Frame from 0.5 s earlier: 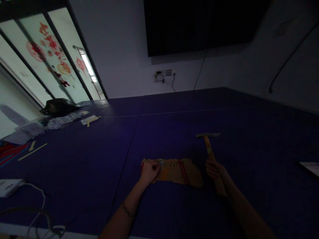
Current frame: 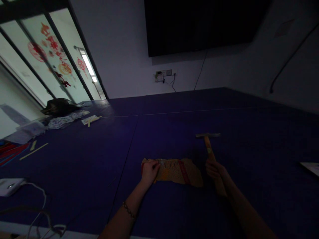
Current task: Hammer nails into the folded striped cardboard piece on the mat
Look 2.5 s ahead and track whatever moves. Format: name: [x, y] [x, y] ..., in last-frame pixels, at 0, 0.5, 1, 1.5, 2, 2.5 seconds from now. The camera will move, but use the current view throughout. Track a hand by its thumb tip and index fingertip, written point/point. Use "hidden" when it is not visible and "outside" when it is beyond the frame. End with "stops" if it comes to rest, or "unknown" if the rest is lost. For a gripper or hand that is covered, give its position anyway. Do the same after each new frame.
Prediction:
wooden-handled hammer: [213, 159] [212, 160] [212, 159] [208, 165] [172, 182] [169, 186]
right hand: [206, 161]/[213, 167] [206, 161]/[214, 167] [205, 161]/[213, 168] [200, 172]/[203, 176] [172, 205]/[176, 212] [169, 209]/[170, 213]

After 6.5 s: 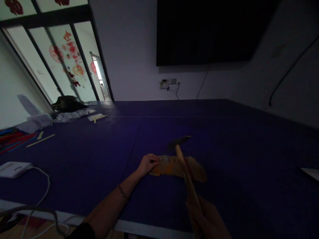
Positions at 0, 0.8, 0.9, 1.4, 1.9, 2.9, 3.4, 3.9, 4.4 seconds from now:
wooden-handled hammer: hidden [170, 180] [169, 183] [197, 158] [216, 157] [223, 165] [225, 166] [226, 167] [228, 168]
left hand: [159, 163]/[159, 164] [159, 163]/[160, 164] [159, 163]/[159, 164] [159, 164]/[160, 164] [160, 165]/[159, 163] [160, 166]/[160, 159] [161, 167]/[160, 159] [160, 167]/[160, 159] [161, 175]/[159, 152]

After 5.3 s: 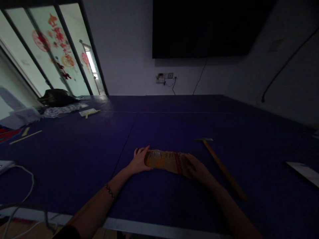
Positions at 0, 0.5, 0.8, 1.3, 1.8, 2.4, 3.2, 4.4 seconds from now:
left hand: [153, 171]/[151, 147] [154, 169]/[150, 146] [150, 160]/[150, 159] [160, 174]/[155, 175] stops
right hand: [187, 165]/[183, 157] [191, 159]/[187, 152] [194, 158]/[191, 151] stops

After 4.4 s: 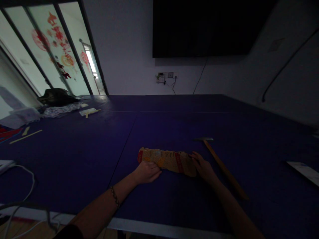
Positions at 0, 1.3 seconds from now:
wooden-handled hammer: [221, 165] [216, 161]
right hand: [193, 159]/[191, 153] [214, 157]/[212, 156]

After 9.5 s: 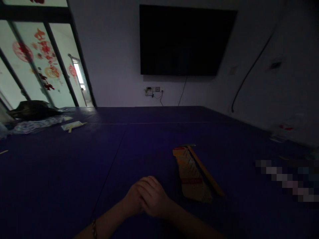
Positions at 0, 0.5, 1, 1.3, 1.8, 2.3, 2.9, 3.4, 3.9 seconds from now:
left hand: [152, 198]/[155, 193] [148, 196]/[155, 189] [148, 197]/[154, 181] [149, 198]/[156, 185] [152, 186]/[155, 181] [151, 185]/[154, 182] [149, 182]/[153, 181] stops
right hand: [139, 200]/[133, 192] [142, 194]/[140, 176] [143, 196]/[138, 188] [144, 195]/[138, 196] [147, 183]/[141, 187] [147, 183]/[142, 188] [145, 180]/[142, 188] stops

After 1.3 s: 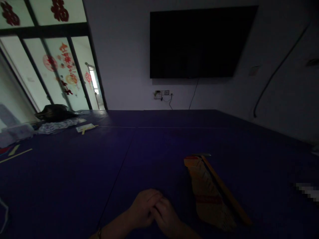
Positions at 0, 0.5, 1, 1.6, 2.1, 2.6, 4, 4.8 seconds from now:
left hand: [157, 213]/[164, 198] [160, 199]/[163, 193] [159, 198]/[163, 194] [157, 194]/[162, 193] stops
right hand: [151, 210]/[145, 208] [154, 195]/[148, 198] [155, 195]/[149, 199] [152, 191]/[149, 199] [153, 191]/[149, 199] [151, 192]/[148, 201] [152, 193]/[147, 201] [152, 193]/[147, 198]

